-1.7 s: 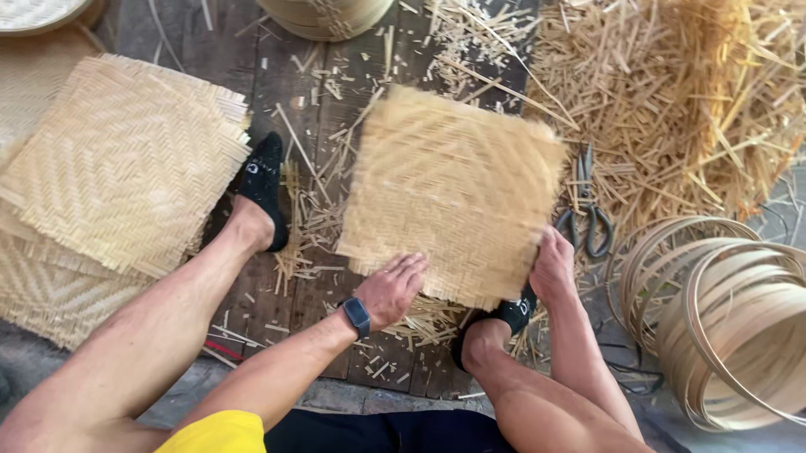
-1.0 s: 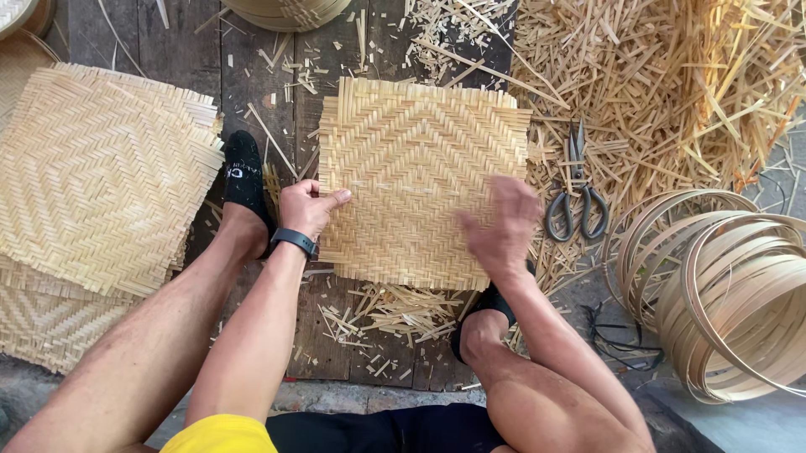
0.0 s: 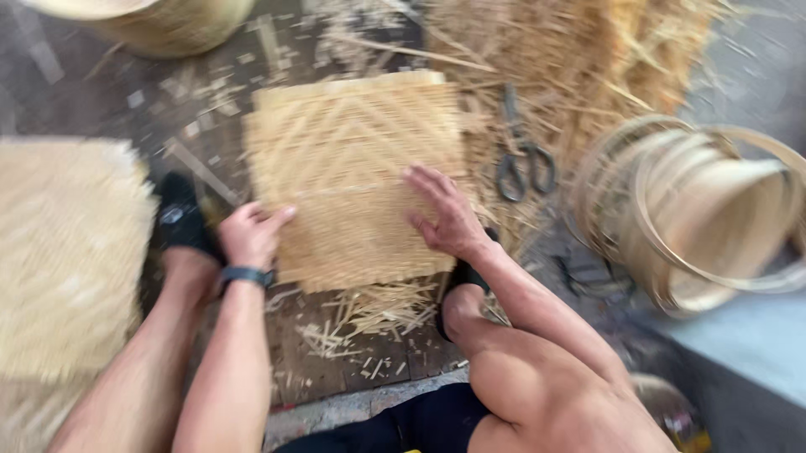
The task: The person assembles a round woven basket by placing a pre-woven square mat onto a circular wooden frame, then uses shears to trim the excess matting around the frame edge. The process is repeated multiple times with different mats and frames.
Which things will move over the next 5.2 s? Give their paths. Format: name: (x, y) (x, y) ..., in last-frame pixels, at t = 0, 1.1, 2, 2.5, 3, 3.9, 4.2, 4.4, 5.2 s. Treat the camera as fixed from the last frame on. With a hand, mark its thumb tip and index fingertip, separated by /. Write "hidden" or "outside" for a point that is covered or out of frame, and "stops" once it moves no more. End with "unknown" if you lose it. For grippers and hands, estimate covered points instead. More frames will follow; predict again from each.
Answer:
thin bamboo hoop: hidden outside (378, 164) (384, 213) (345, 172) (359, 171) (359, 174) stops
left hand: (291, 214)/(271, 211) (513, 251)/(512, 198) (205, 152)/(233, 194) (221, 139)/(231, 181) (228, 155)/(238, 165) (280, 192)/(266, 181) (281, 186)/(269, 177) (283, 187)/(270, 179) (304, 136)/(281, 108)
right hand: (412, 212)/(411, 172) (682, 142)/(683, 162) (535, 75)/(504, 109) (516, 90)/(527, 140) (456, 137)/(458, 130) (447, 160)/(450, 154) (444, 159)/(448, 153) (445, 160)/(449, 151) (368, 241)/(372, 181)

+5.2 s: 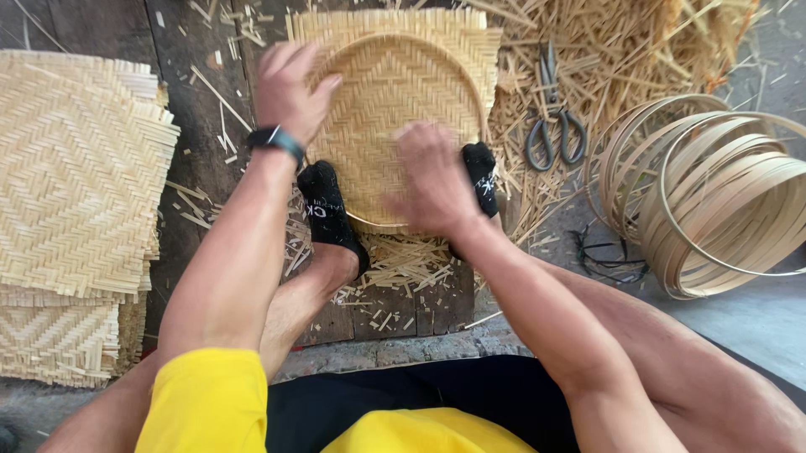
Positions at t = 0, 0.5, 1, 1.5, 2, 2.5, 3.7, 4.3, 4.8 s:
square woven bamboo mat: (395, 122) (400, 121) (399, 136) (397, 138) (390, 130) (390, 130) (409, 154) (405, 161) (404, 153)
thin bamboo hoop: (397, 131) (398, 130) (399, 137) (397, 142) (389, 135) (389, 135) (407, 156) (403, 162) (402, 155)
metal shears: (553, 113) (553, 113) (553, 113) (553, 113) (553, 113) (553, 113) (553, 113) (553, 113) (540, 139)
left hand: (336, 82)/(315, 49) (386, 39)/(392, 28) (388, 36)/(375, 69) (375, 38)/(362, 72) (293, 46)/(300, 46) (262, 107)/(281, 128) (405, 170)/(354, 153) (388, 171)/(362, 131) (455, 162)/(407, 109)
right hand: (391, 200)/(403, 138) (366, 193)/(370, 149) (414, 42)/(423, 63) (455, 62)/(447, 99) (493, 35)/(493, 62) (544, 104)/(561, 134) (419, 141)/(414, 93) (446, 139)/(456, 110) (531, 182)/(538, 177)

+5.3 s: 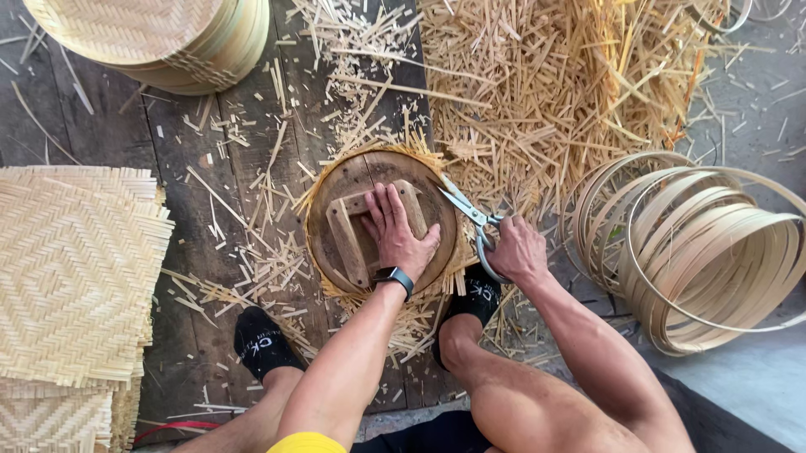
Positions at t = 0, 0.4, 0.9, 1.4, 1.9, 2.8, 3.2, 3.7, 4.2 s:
square woven bamboo mat: (384, 223) (382, 225) (380, 231) (374, 233) (373, 234) (366, 241) stops
thin bamboo hoop: (384, 223) (382, 225) (380, 231) (373, 232) (373, 233) (369, 240) stops
round wooden mold: (384, 223) (382, 225) (380, 231) (375, 233) (373, 234) (369, 241) stops
metal shears: (476, 219) (475, 210) (480, 206) (479, 193) (467, 198) (440, 189) (445, 195) (439, 195) (426, 188)
left hand: (437, 229)/(386, 185) (431, 234)/(388, 184) (421, 257)/(403, 195) (406, 276)/(413, 212) (421, 231)/(372, 206) (406, 277)/(388, 224) (390, 295)/(391, 236) (421, 239)/(361, 203) (418, 262)/(376, 204)
right hand: (485, 241)/(508, 229) (486, 225)/(505, 219) (489, 212)/(502, 206) (484, 211)/(507, 193) (473, 216)/(492, 195) (453, 204)/(472, 183) (457, 212)/(476, 187) (451, 211)/(471, 186) (447, 200)/(468, 175)

